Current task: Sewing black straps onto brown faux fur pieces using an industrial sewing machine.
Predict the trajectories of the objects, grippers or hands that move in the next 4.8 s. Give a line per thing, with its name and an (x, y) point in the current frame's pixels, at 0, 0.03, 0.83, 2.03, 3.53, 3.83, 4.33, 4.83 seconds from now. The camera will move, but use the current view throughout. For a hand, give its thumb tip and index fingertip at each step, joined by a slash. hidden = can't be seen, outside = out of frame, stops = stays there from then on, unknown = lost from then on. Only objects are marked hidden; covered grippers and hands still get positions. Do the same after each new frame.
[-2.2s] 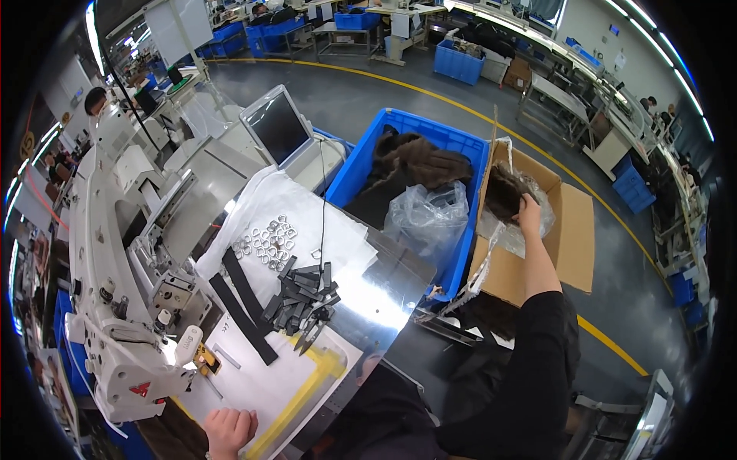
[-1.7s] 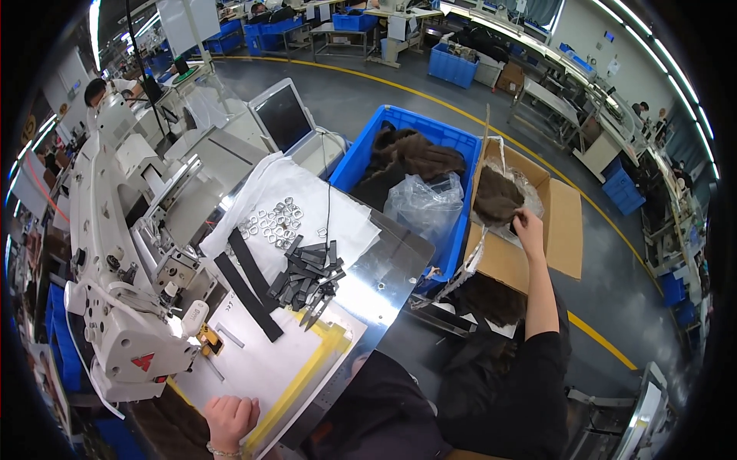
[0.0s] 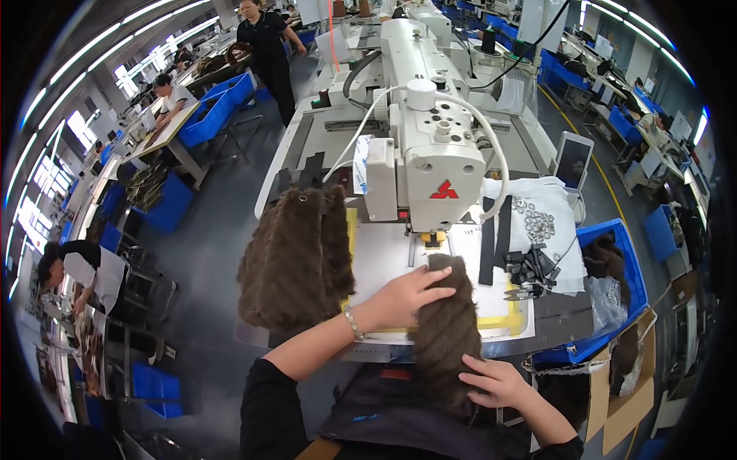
left hand: (422, 305)/(449, 284) (418, 311)/(449, 290) (410, 336)/(440, 312) (423, 324)/(435, 317) (423, 306)/(437, 284) (430, 308)/(449, 284) (436, 311)/(453, 293) (430, 317)/(441, 306)
right hand: (477, 390)/(466, 375) (473, 389)/(463, 374) (468, 357)/(449, 345) (452, 326)/(444, 283) (448, 316)/(447, 309) (451, 319)/(447, 310) (458, 321)/(454, 311) (452, 315)/(442, 288)

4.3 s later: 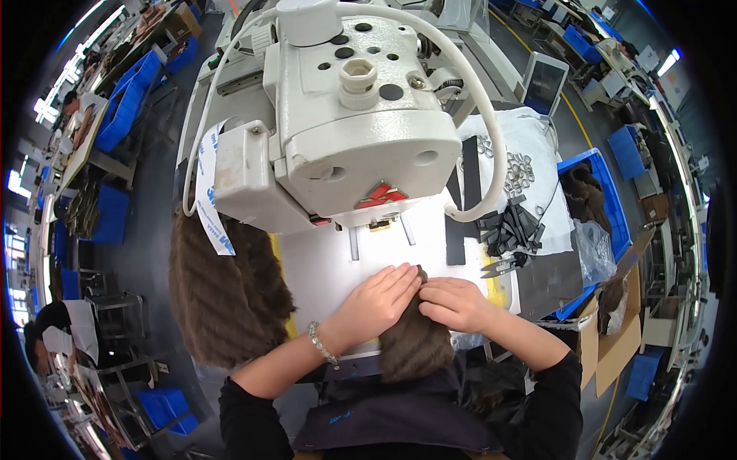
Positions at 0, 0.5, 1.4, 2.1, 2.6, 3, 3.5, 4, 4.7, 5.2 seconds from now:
brown faux fur piece: (416, 329) (413, 329) (411, 329) (411, 327) (405, 316) (402, 306) stops
left hand: (401, 303)/(419, 277) (396, 310)/(407, 295) (391, 307)/(398, 290) (390, 308)/(398, 291) (382, 277)/(389, 263) (369, 257)/(375, 244) (365, 254)/(372, 241) (361, 254)/(369, 242) stops
right hand: (430, 310)/(424, 302) (422, 304)/(405, 274) (422, 306)/(413, 293) (425, 301)/(417, 293) (415, 277)/(412, 269) (403, 255)/(402, 249) (401, 248)/(397, 243) (400, 247)/(398, 244) (399, 250)/(399, 246) (405, 255)/(408, 254)

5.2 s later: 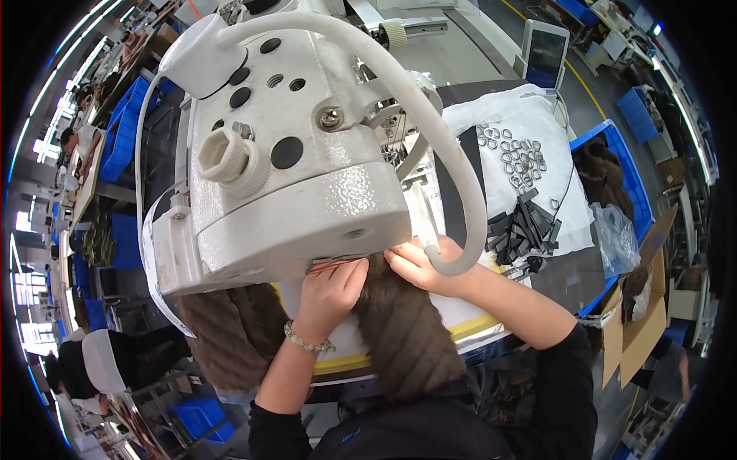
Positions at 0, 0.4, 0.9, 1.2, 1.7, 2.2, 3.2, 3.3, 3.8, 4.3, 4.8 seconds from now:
right hand: (407, 268)/(409, 268) (406, 267)/(408, 267) (405, 267)/(404, 266) (405, 266)/(404, 265) (405, 258)/(399, 248) (412, 256)/(393, 243) (412, 258)/(405, 247) (412, 257)/(404, 247) (410, 256)/(404, 247) (411, 255)/(406, 248) (401, 252)/(398, 245)

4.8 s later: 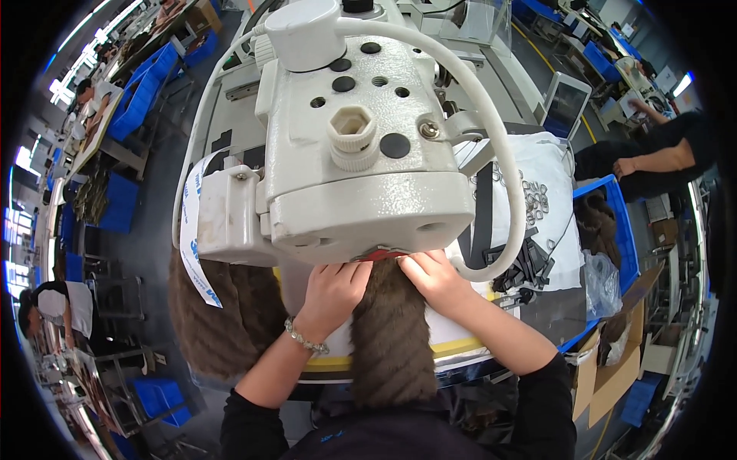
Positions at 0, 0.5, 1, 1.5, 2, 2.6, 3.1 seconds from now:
brown faux fur piece: (391, 324) (393, 326) (394, 326) (393, 325) (392, 337) (386, 345) (391, 332)
left hand: (360, 271)/(367, 260) (356, 275)/(365, 259) (356, 273)/(364, 260) (360, 271)/(363, 264) (360, 297)/(359, 297) (358, 307)/(357, 306) (358, 278)/(361, 273)
right hand: (404, 266)/(404, 259) (408, 266)/(404, 261) (406, 265)/(404, 260) (415, 271)/(407, 259) (412, 289)/(409, 286) (409, 303)/(409, 301) (411, 278)/(409, 272)

